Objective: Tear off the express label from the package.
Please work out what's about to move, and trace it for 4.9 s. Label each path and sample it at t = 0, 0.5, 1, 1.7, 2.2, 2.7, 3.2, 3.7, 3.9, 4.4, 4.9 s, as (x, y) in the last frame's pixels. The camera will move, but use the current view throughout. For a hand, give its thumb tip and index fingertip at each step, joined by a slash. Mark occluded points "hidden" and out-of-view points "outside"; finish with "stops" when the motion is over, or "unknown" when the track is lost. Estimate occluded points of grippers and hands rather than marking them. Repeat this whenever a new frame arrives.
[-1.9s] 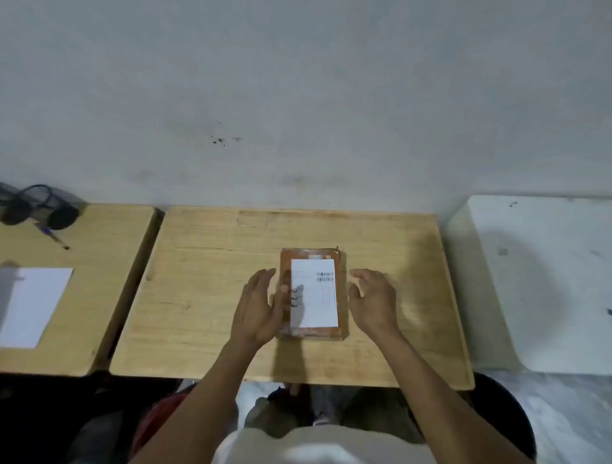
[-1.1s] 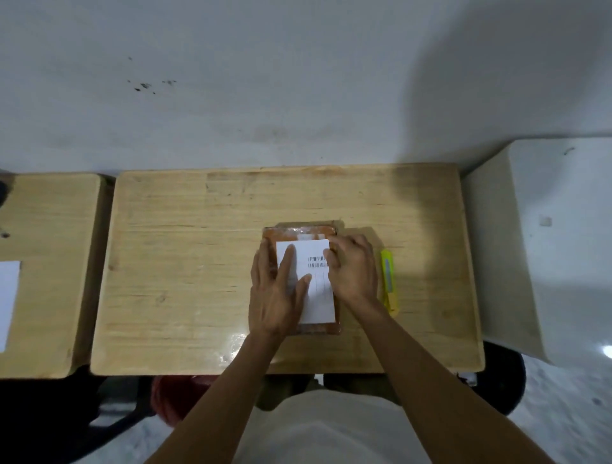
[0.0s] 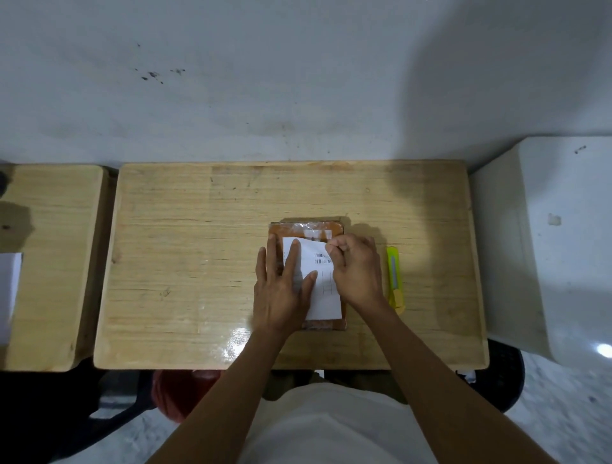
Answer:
white shipping label: (315, 278) (317, 278) (318, 281) (316, 282) (316, 283) (315, 287) (316, 280) (324, 265) (326, 271) (323, 278) (314, 276)
brown taped cardboard box: (308, 276) (308, 276) (308, 276) (308, 276) (309, 279) (309, 277) (310, 281) (302, 288) (304, 297) stops
left hand: (314, 273)/(292, 239) (314, 274)/(293, 240) (312, 275)/(292, 241) (323, 301)/(288, 249) (325, 323)/(282, 261) (326, 321)/(284, 261) (323, 325)/(282, 262) (320, 311)/(285, 250) (320, 284)/(299, 237) (300, 261)/(292, 241) (302, 272)/(299, 252)
right hand: (333, 246)/(330, 244) (329, 256)/(331, 255) (327, 262)/(330, 274) (333, 260)/(338, 273) (334, 268)/(345, 280) (321, 276)/(320, 267) (330, 263)/(328, 243) (357, 260)/(350, 267) (356, 266)/(348, 274) (355, 269)/(352, 263) (339, 276)/(341, 254)

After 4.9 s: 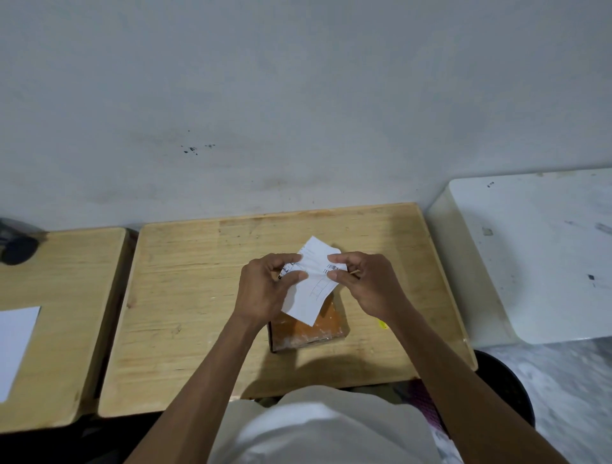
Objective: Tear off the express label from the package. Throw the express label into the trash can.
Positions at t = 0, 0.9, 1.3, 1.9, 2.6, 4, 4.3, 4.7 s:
white shipping label: (312, 279) (309, 275) (310, 272) (306, 272) (312, 272) (486, 305) outside outside
left hand: (302, 273)/(299, 258) (299, 257)/(291, 253) (301, 255)/(302, 261) (293, 254)/(295, 255) (301, 251)/(298, 256) (466, 276)/(465, 278) outside/(608, 388) (606, 434)/(607, 441)
right hand: (332, 273)/(330, 257) (326, 259)/(326, 259) (327, 251)/(324, 257) (314, 249)/(314, 249) (317, 244)/(319, 251) (578, 327)/(570, 328) outside outside

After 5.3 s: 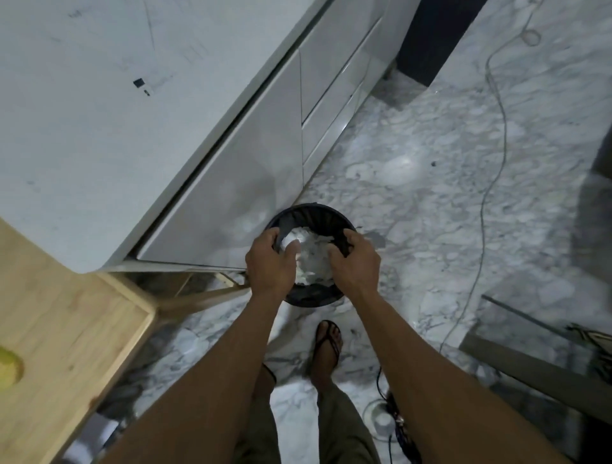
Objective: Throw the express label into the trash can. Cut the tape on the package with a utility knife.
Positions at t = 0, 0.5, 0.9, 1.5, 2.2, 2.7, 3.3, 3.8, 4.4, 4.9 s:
yellow-green utility knife: (7, 366) (7, 366) (7, 366) (7, 366) (7, 366) outside outside outside outside outside
left hand: (296, 240)/(284, 237) (288, 249)/(266, 238) (237, 310)/(207, 289) outside outside outside outside outside outside outside
right hand: (331, 245)/(347, 231) (343, 240)/(357, 229) (322, 286)/(329, 262) outside outside outside outside outside outside outside

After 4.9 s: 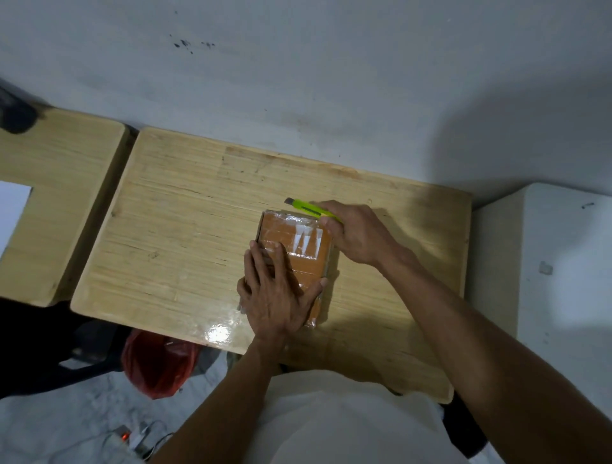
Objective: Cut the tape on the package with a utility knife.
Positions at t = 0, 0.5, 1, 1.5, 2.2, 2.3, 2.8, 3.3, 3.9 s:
yellow-green utility knife: (317, 211) (297, 211) (295, 212) (302, 213) (322, 218) (323, 219) (342, 225) (379, 241) (376, 253)
left hand: (323, 279)/(274, 244) (322, 277)/(273, 244) (323, 277)/(274, 243) (323, 277)/(274, 244) (323, 277)/(275, 243) (323, 277)/(274, 242) (325, 280)/(278, 244) (325, 281)/(280, 245) (311, 273)/(281, 243)
right hand: (325, 215)/(316, 203) (303, 211)/(298, 207) (301, 212)/(296, 202) (309, 214)/(304, 204) (328, 224)/(323, 211) (328, 222)/(323, 209) (349, 227)/(343, 219) (389, 247)/(384, 237) (374, 260)/(368, 272)

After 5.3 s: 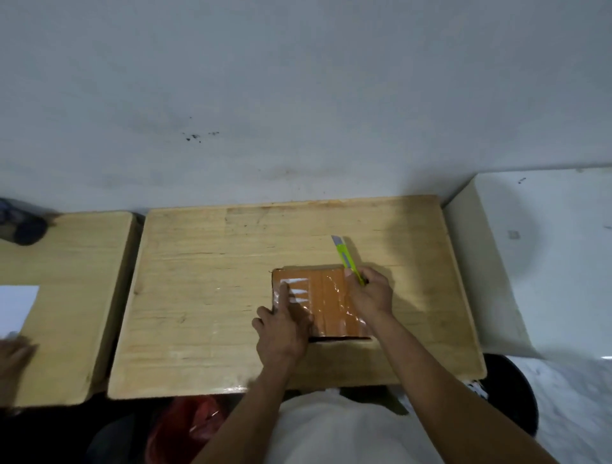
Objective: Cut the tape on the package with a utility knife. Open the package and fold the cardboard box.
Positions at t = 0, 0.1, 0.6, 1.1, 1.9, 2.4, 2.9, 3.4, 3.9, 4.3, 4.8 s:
yellow-green utility knife: (349, 262) (351, 262) (392, 277) (375, 286) (369, 289) (370, 299) (371, 317) (376, 349) (405, 319) (413, 304) (416, 290)
left hand: (310, 311)/(281, 281) (310, 311)/(279, 282) (336, 300)/(313, 265) (334, 298)/(313, 266) (334, 299)/(313, 267) (334, 300)/(313, 268) (334, 301)/(313, 268) (335, 303)/(313, 267) (331, 308)/(311, 272) (328, 314)/(306, 280) (321, 315)/(297, 280)
right hand: (349, 270)/(348, 277) (354, 270)/(352, 279) (398, 281)/(397, 266) (379, 305)/(383, 275) (372, 313)/(381, 280) (371, 328)/(383, 293) (378, 345)/(381, 313) (380, 369)/(385, 338) (414, 326)/(405, 340) (421, 314)/(411, 302) (423, 300)/(421, 302)

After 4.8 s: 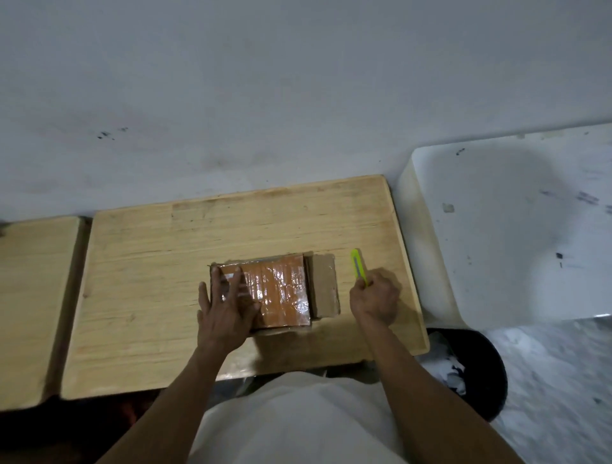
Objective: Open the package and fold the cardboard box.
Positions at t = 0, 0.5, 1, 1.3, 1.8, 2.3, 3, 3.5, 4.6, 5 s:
brown taped cardboard box: (261, 294) (262, 294) (257, 298) (257, 299) (259, 297) (250, 283) (259, 264) (263, 280) (261, 279) (251, 273)
left hand: (258, 303)/(236, 270) (255, 303)/(232, 271) (228, 298)/(205, 270) (203, 300)/(215, 293) (196, 304)/(192, 288) (190, 246)/(207, 246) (248, 260)/(231, 239) (254, 327)/(231, 289) (217, 294)/(188, 287) (230, 288)/(215, 273)
right hand: (361, 280)/(360, 282) (349, 279)/(350, 282) (301, 297)/(300, 288) (303, 305)/(300, 291) (305, 300)/(304, 284) (293, 226)/(288, 238) (280, 242)/(290, 228) (279, 321)/(291, 287) (318, 288)/(341, 274) (293, 278)/(301, 262)

